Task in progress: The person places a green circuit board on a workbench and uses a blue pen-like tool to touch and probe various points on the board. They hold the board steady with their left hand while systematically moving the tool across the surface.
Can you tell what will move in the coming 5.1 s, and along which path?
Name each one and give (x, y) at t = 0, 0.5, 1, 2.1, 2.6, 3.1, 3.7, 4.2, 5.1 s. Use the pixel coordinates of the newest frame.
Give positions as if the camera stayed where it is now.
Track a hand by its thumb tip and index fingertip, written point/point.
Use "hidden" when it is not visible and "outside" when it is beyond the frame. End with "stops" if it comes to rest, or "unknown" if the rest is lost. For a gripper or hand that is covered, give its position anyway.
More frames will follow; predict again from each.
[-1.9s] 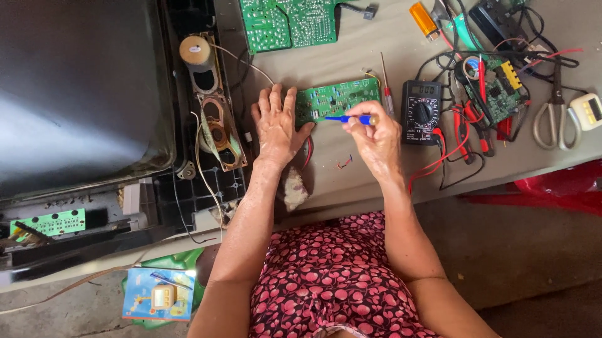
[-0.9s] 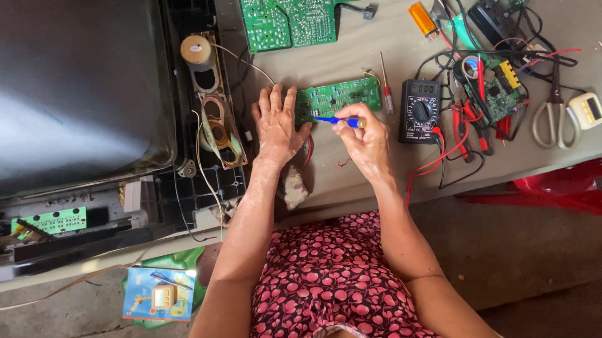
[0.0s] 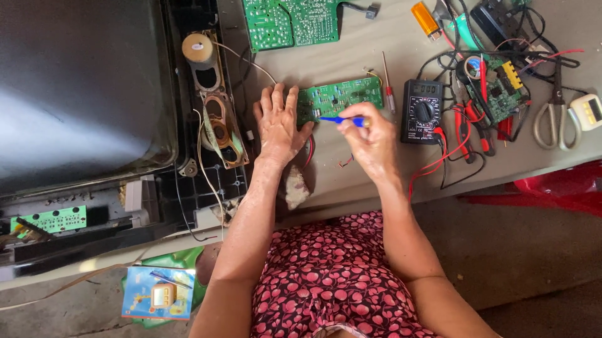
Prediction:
blue pen-like tool: (344, 120) (362, 119) (355, 120) (354, 114) (357, 113) (355, 112) (347, 109) (345, 105) (337, 109)
right hand: (347, 123)/(346, 114) (361, 122)/(358, 115) (359, 123)/(357, 115) (358, 116)/(355, 109) (357, 114)/(355, 107) (356, 114)/(355, 108) (348, 112)/(347, 103) (347, 107)/(345, 100) (339, 111)/(338, 102)

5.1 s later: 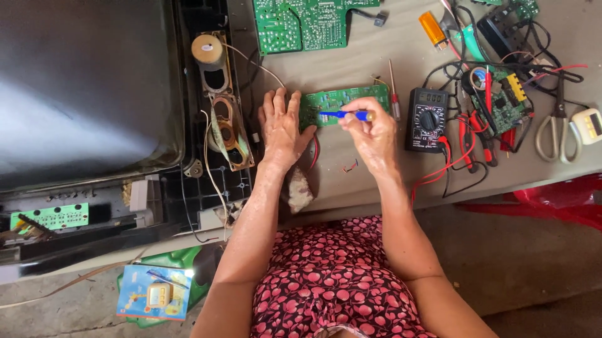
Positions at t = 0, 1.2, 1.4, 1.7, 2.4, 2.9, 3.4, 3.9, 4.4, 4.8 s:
blue pen-like tool: (346, 115) (358, 105) (358, 105) (358, 105) (364, 104) (376, 104) (368, 101) (370, 101) (373, 101) (374, 104)
right hand: (347, 117)/(347, 109) (359, 108)/(358, 99) (359, 108)/(358, 99) (358, 109)/(358, 99) (366, 108)/(365, 100) (377, 106)/(376, 98) (370, 104)/(369, 96) (372, 103)/(370, 95) (374, 103)/(373, 95) (377, 105)/(376, 96)

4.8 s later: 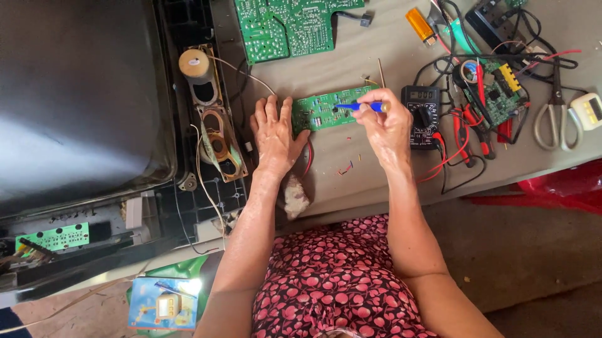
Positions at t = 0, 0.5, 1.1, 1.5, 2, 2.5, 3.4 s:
blue pen-like tool: (360, 107) (364, 99) (363, 102) (362, 106) (366, 110) (300, 140) (276, 97)
left hand: (307, 137)/(288, 102) (307, 137)/(288, 102) (307, 136)/(288, 102) (307, 136)/(288, 102) (317, 123)/(305, 97) (305, 147)/(307, 134) (263, 95)/(264, 93)
right hand: (363, 107)/(361, 99) (365, 102)/(364, 96) (366, 105)/(364, 97) (365, 107)/(363, 100) (367, 110)/(366, 104) (334, 139)/(327, 123) (353, 99)/(352, 89)

